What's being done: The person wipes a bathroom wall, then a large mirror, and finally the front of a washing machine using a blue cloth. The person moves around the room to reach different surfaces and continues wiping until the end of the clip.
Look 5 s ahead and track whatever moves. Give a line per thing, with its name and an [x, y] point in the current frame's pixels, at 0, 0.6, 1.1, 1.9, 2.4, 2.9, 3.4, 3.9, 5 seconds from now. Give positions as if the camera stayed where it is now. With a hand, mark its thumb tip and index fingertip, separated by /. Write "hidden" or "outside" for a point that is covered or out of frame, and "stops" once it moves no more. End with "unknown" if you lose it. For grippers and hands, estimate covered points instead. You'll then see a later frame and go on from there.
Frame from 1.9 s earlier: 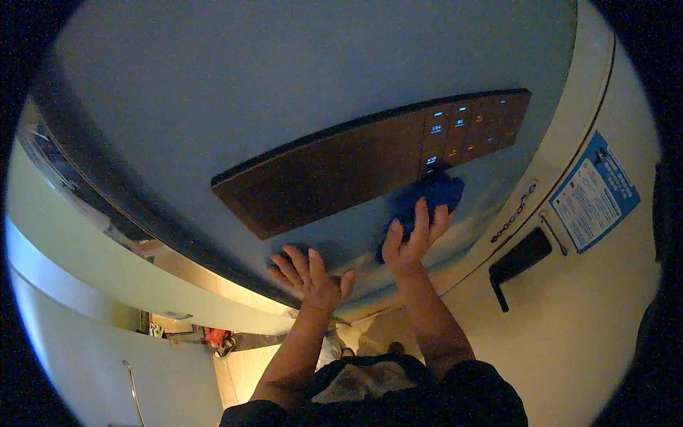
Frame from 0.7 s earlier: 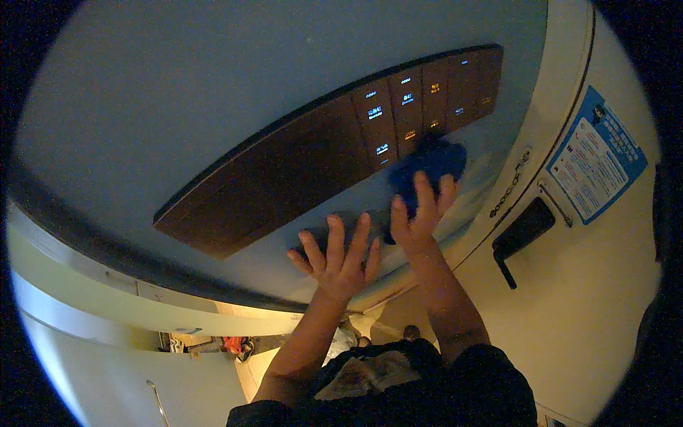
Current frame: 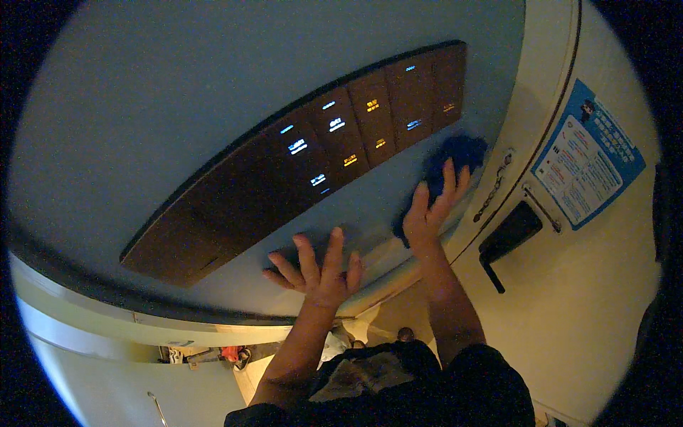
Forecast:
blue cleaning cloth: [448, 169] [460, 145] [469, 126] [441, 172] [408, 219] [449, 208] [464, 195] [437, 214] [431, 232]
left hand: [355, 254]/[336, 230] [397, 233]/[385, 209] [395, 234]/[380, 209] [393, 252]/[376, 224] [394, 258]/[376, 228] [398, 255]/[387, 232] [399, 257]/[388, 233] [404, 264]/[395, 241] [387, 291]/[374, 264]
right hand: [414, 187]/[440, 165] [433, 171]/[454, 147] [440, 155]/[466, 128] [411, 197]/[436, 172] [381, 238]/[403, 220] [428, 213]/[451, 201] [447, 202]/[466, 191] [417, 228]/[436, 213] [424, 232]/[440, 225]

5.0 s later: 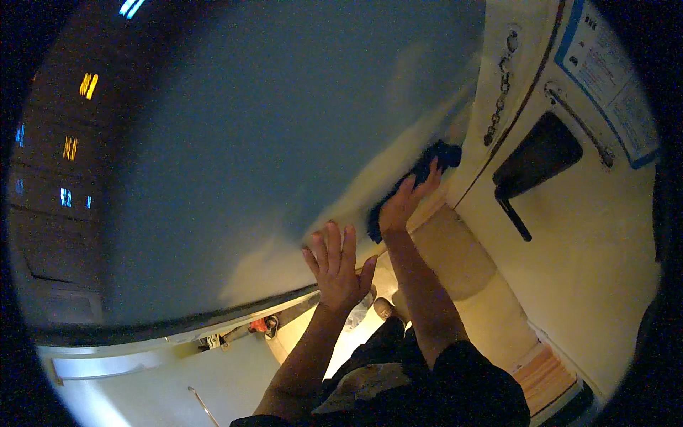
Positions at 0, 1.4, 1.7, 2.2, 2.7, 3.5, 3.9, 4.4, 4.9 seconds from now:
blue cleaning cloth: [420, 172] [337, 199] [301, 246] [275, 238] [189, 257] [284, 245] [261, 270] [275, 278] [304, 271]
left hand: [373, 257]/[347, 227] [315, 290]/[276, 271] [307, 300]/[258, 283] [279, 340]/[231, 325] [267, 318]/[219, 310] [273, 325]/[220, 312] [273, 318]/[240, 296] [283, 317]/[250, 294] [290, 317]/[260, 294]
right hand: [410, 174]/[433, 160] [308, 228]/[323, 204] [276, 267]/[280, 255] [246, 268]/[253, 248] [192, 287]/[176, 270] [264, 268]/[270, 247] [253, 284]/[248, 277] [261, 301]/[261, 295] [280, 294]/[287, 281]

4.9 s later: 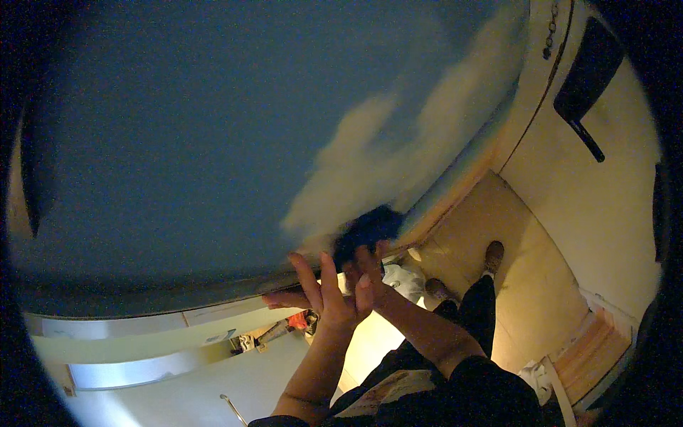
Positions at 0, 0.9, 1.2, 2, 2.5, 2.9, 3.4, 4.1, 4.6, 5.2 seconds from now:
blue cleaning cloth: [367, 232] [382, 220] [430, 194] [464, 150] [477, 103] [482, 115] [501, 86] [506, 90] [458, 148] hidden
left hand: [367, 281]/[323, 251] [399, 267]/[372, 239] [405, 257]/[380, 231] [434, 224]/[415, 197] [452, 184]/[431, 154] [470, 174]/[453, 139] [471, 150]/[451, 119] [467, 154]/[449, 122] [478, 184]/[455, 142] [136, 252]/[63, 206]
right hand: [338, 264]/[348, 246] [359, 242]/[373, 231] [391, 215]/[419, 203] [448, 158]/[465, 146] [450, 128]/[474, 108] [462, 122]/[476, 113] [492, 87]/[502, 81] [499, 89]/[507, 89] [428, 163]/[433, 142] [107, 140]/[53, 78]

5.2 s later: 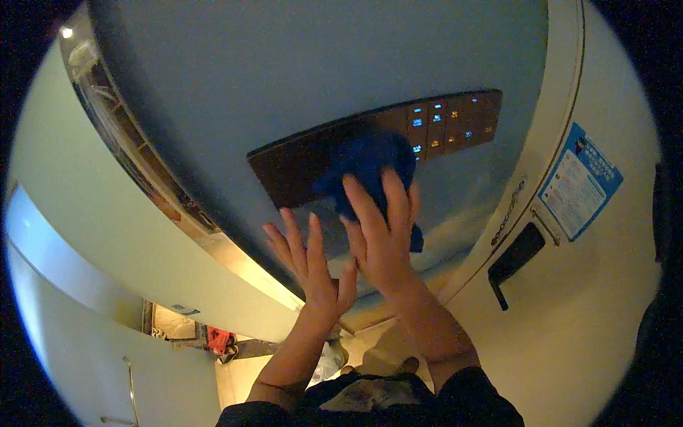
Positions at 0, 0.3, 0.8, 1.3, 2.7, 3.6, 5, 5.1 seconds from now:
blue cleaning cloth: [371, 171] [369, 145] [301, 154] [279, 138] [325, 284] [316, 278] [337, 302] [338, 305]
left hand: [352, 257]/[312, 216] [339, 233]/[285, 199] [341, 272]/[268, 225] [313, 286]/[252, 229] [326, 298]/[310, 281] [328, 289]/[292, 276] [345, 318]/[310, 314] [349, 321]/[318, 314]
right hand: [348, 220]/[352, 185] [336, 187]/[351, 148] [274, 209]/[271, 169] [253, 193]/[254, 148] [304, 303]/[304, 291] [311, 297]/[307, 285] [335, 317]/[329, 307] [336, 317]/[330, 310]

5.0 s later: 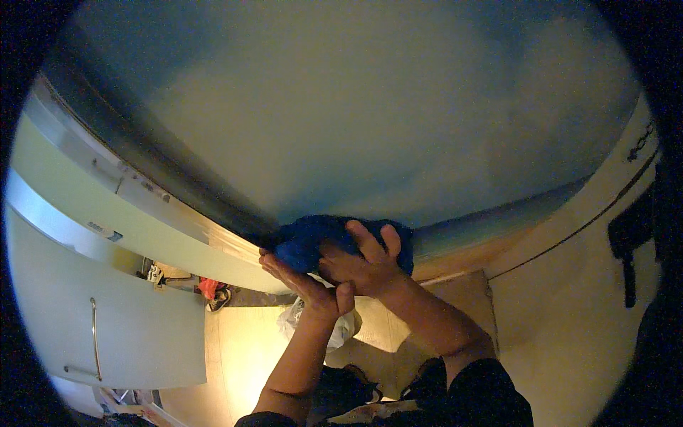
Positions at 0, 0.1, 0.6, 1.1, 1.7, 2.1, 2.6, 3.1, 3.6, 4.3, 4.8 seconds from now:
blue cleaning cloth: [336, 242] [339, 248] [352, 250] [380, 250] [437, 229] [467, 204] [461, 215] [504, 203] [563, 180] [560, 193] [558, 180]
left hand: [346, 278]/[271, 259] [356, 285]/[288, 263] [364, 285]/[328, 272] [368, 282]/[335, 258] [403, 267]/[375, 234] [429, 252]/[408, 224] unknown
right hand: [328, 272]/[317, 251] [333, 273]/[321, 257] [341, 271]/[336, 261] [360, 270]/[357, 258] [404, 246]/[408, 233] [430, 226]/[437, 211] [428, 236]/[434, 222] [468, 220]/[481, 205] [534, 185]/[558, 171] [548, 187]/[568, 181] [527, 188]/[552, 173]

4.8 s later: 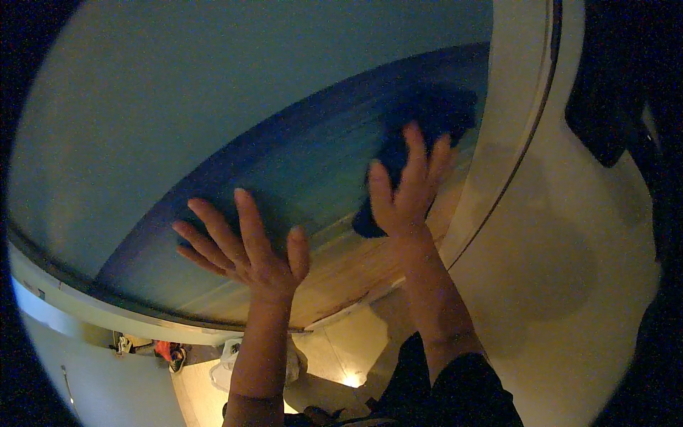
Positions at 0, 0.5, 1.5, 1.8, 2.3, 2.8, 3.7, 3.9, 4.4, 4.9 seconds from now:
blue cleaning cloth: [418, 136] [383, 181] [446, 198] [350, 213] [359, 241] [377, 218] [318, 269] [263, 281] [314, 276] [209, 282]
left hand: [298, 227]/[240, 189] [358, 251]/[333, 216] [377, 228]/[340, 188] [340, 268]/[292, 230] [309, 292]/[265, 265] [289, 305]/[238, 276] [277, 323]/[231, 304] [271, 331]/[226, 311] [274, 336]/[227, 314] [269, 350]/[224, 334]
right hand: [369, 168]/[404, 129] [345, 216]/[363, 187] [419, 200]/[448, 185] [313, 242]/[323, 218] [317, 257]/[341, 236] [340, 236]/[374, 210] [283, 289]/[292, 275] [244, 304]/[237, 295] [279, 293]/[282, 281] [207, 316]/[199, 299]

